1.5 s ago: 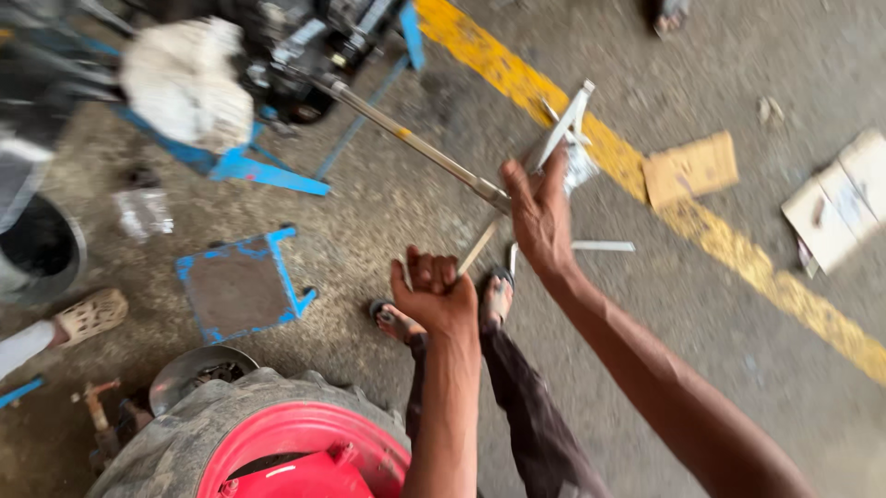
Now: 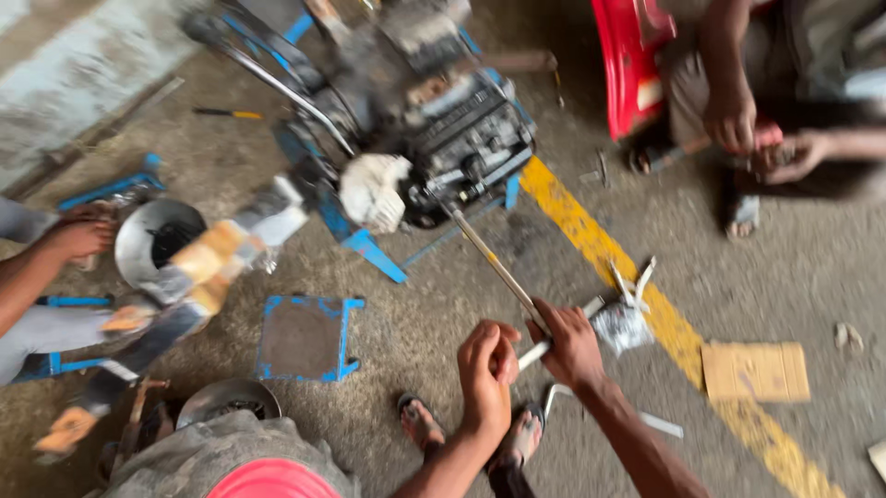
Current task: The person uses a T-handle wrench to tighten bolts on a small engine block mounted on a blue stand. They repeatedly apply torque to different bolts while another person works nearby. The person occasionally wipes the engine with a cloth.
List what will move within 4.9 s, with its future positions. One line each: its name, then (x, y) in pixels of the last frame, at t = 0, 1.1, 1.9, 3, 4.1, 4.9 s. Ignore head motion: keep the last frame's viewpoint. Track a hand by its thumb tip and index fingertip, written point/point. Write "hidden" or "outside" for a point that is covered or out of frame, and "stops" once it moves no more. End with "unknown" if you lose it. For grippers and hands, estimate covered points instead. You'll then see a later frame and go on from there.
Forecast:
T-handle socket wrench: (512, 284) (484, 276) (505, 259) (477, 267) (459, 286) (487, 290)
left hand: (493, 329)/(513, 343) (564, 348)/(556, 308) (421, 325)/(460, 341) (435, 336)/(456, 319) (427, 347)/(460, 359) (503, 367)/(519, 360)
right hand: (530, 327)/(536, 302) (514, 312)/(503, 306) (540, 308)/(554, 285) (519, 295)/(516, 297) (474, 334)/(482, 310) (522, 355)/(509, 308)

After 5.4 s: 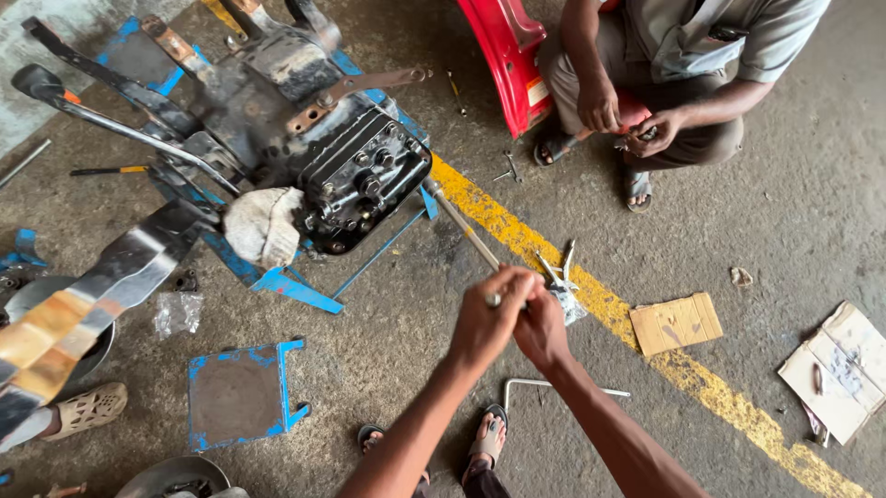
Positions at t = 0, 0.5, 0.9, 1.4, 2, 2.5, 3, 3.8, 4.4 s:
T-handle socket wrench: (482, 249) (485, 228) (489, 227) (491, 226) (490, 235) (420, 300) (381, 306) (422, 315) (402, 291)
left hand: (529, 283)/(542, 290) (529, 266)/(539, 267) (518, 248)/(537, 269) (545, 219)/(555, 246) (562, 250)/(569, 258) (534, 317)/(546, 332) (441, 349)/(459, 357) (514, 316)/(512, 360) (526, 308)/(524, 334)
right hand: (515, 300)/(510, 293) (507, 272)/(503, 242) (510, 265)/(511, 233) (529, 253)/(535, 266) (533, 279)/(531, 251) (529, 349)/(504, 331) (454, 353)/(441, 317) (449, 377)/(443, 360) (459, 354)/(465, 323)

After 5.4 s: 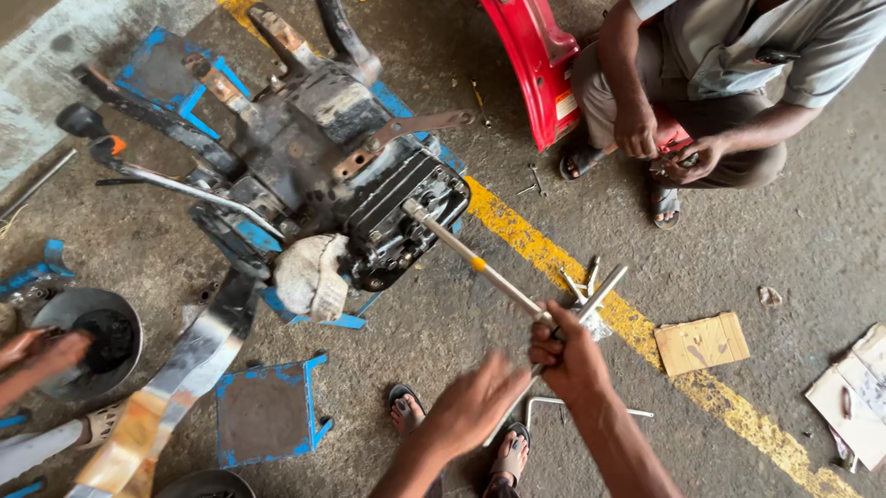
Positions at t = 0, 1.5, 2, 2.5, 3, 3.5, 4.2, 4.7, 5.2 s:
T-handle socket wrench: (509, 290) (507, 290) (503, 299) (500, 285) (504, 296) (534, 268) (524, 263) (544, 265) (549, 264)
left hand: (520, 368)/(508, 351) (500, 379)/(518, 364) (470, 379)/(500, 375) (557, 363)/(566, 369) (588, 346)/(592, 347) (623, 347)/(620, 336) (622, 301)/(610, 335) (671, 288)/(656, 325) (674, 309)/(664, 327)
right hand: (555, 306)/(542, 308) (566, 311)/(587, 282) (529, 329)/(532, 307) (526, 313)/(534, 299) (541, 325)/(530, 299) (572, 317)/(564, 285) (579, 293)/(563, 281) (578, 309)/(578, 289) (591, 305)/(571, 279)

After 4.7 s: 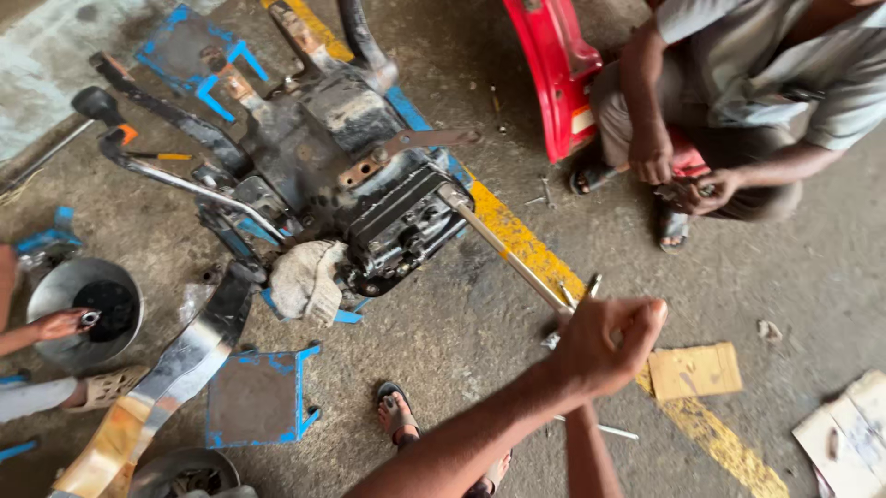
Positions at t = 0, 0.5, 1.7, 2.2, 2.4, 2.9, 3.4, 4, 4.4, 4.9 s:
T-handle socket wrench: (532, 279) (535, 281) (550, 281) (543, 283) (546, 285) (543, 289) (538, 273) (542, 269) (533, 268) (531, 272)
left hand: (650, 317)/(633, 352) (651, 338)/(642, 354) (557, 295)/(572, 272) (576, 301)/(557, 299) (577, 319)/(567, 299) (568, 317)/(543, 300) (567, 312)/(541, 285) (577, 293)/(551, 280) (539, 311)/(557, 265) (575, 324)/(571, 321)
right hand: (564, 325)/(567, 304) (575, 323)/(558, 296) (569, 293)/(563, 295) (615, 290)/(607, 290) (609, 295)/(598, 295) (614, 305)/(615, 300) (566, 329)/(565, 316) (544, 313)/(571, 291) (569, 271)/(558, 284) (601, 248)/(601, 247)

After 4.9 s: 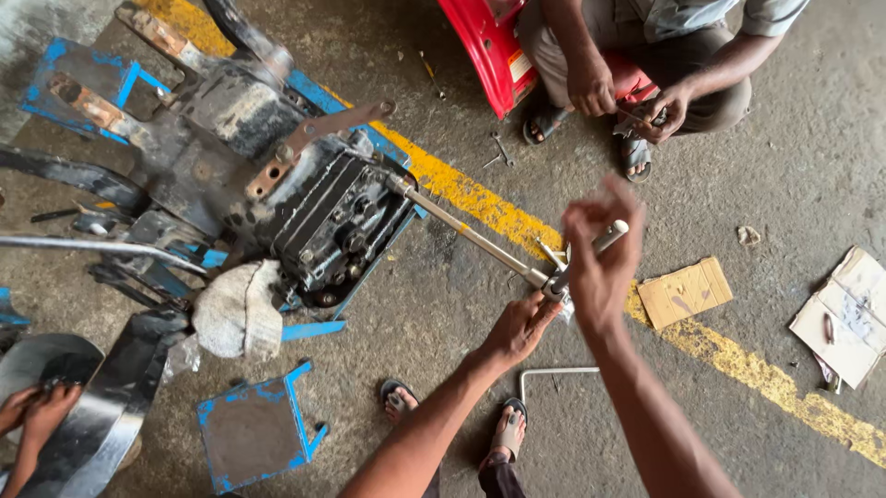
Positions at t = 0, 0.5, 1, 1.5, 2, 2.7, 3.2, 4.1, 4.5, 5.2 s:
T-handle socket wrench: (504, 257) (510, 254) (498, 249) (517, 360) (424, 431) (427, 391) (419, 374) (389, 390) (388, 395) (393, 399)
white cloth rag: (238, 310) (238, 310) (238, 310) (238, 310) (189, 337) (334, 182) (371, 187) (402, 380) (396, 383) (407, 387)
left hand: (560, 304)/(556, 300) (554, 308)/(539, 299) (541, 270)/(551, 277) (537, 371)/(542, 383) (433, 428)/(437, 440) (442, 391)/(450, 396) (430, 369)/(438, 374) (386, 373)/(416, 368) (381, 377)/(402, 375) (391, 384)/(400, 396)
right hand: (572, 223)/(572, 222) (590, 200)/(581, 204) (575, 185)/(559, 193) (562, 272)/(566, 244) (209, 335)/(220, 316) (338, 182)/(348, 175) (367, 181)/(380, 180) (349, 233)/(347, 236) (317, 267)/(325, 278) (365, 232)/(350, 212)

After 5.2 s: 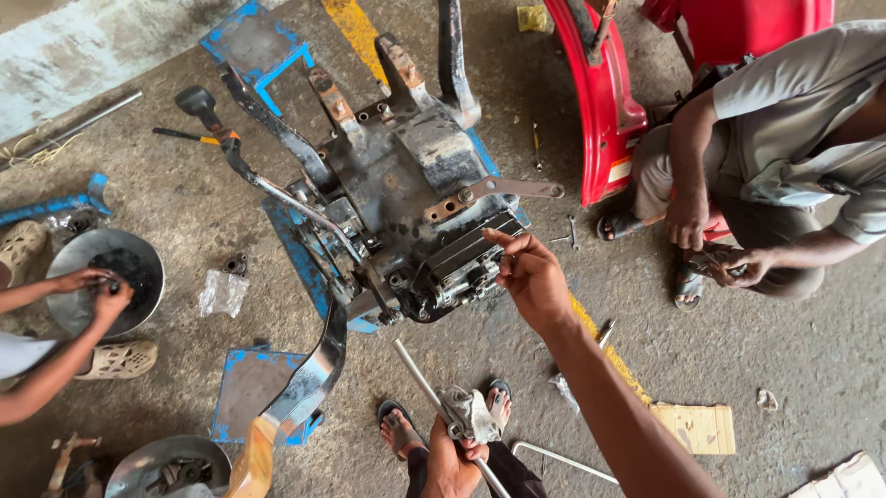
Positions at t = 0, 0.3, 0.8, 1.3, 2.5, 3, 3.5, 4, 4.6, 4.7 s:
white cloth rag: (471, 414) (469, 400) (470, 402) (462, 401) (477, 380) (471, 381) (467, 387) stops
left hand: (445, 402)/(457, 418) (446, 393)/(455, 410) (444, 395)/(457, 406) (428, 402)/(447, 410) (447, 384)/(461, 397) (439, 386)/(455, 399) (435, 392)/(451, 401) stops
right hand: (511, 270)/(508, 250) (542, 304)/(525, 267) (534, 311)/(532, 299) (480, 329)/(491, 322) (508, 226)/(497, 228) (526, 252)/(511, 226) (534, 259)/(533, 200) (520, 258)/(497, 205) (495, 284)/(466, 227) (504, 289)/(486, 233)

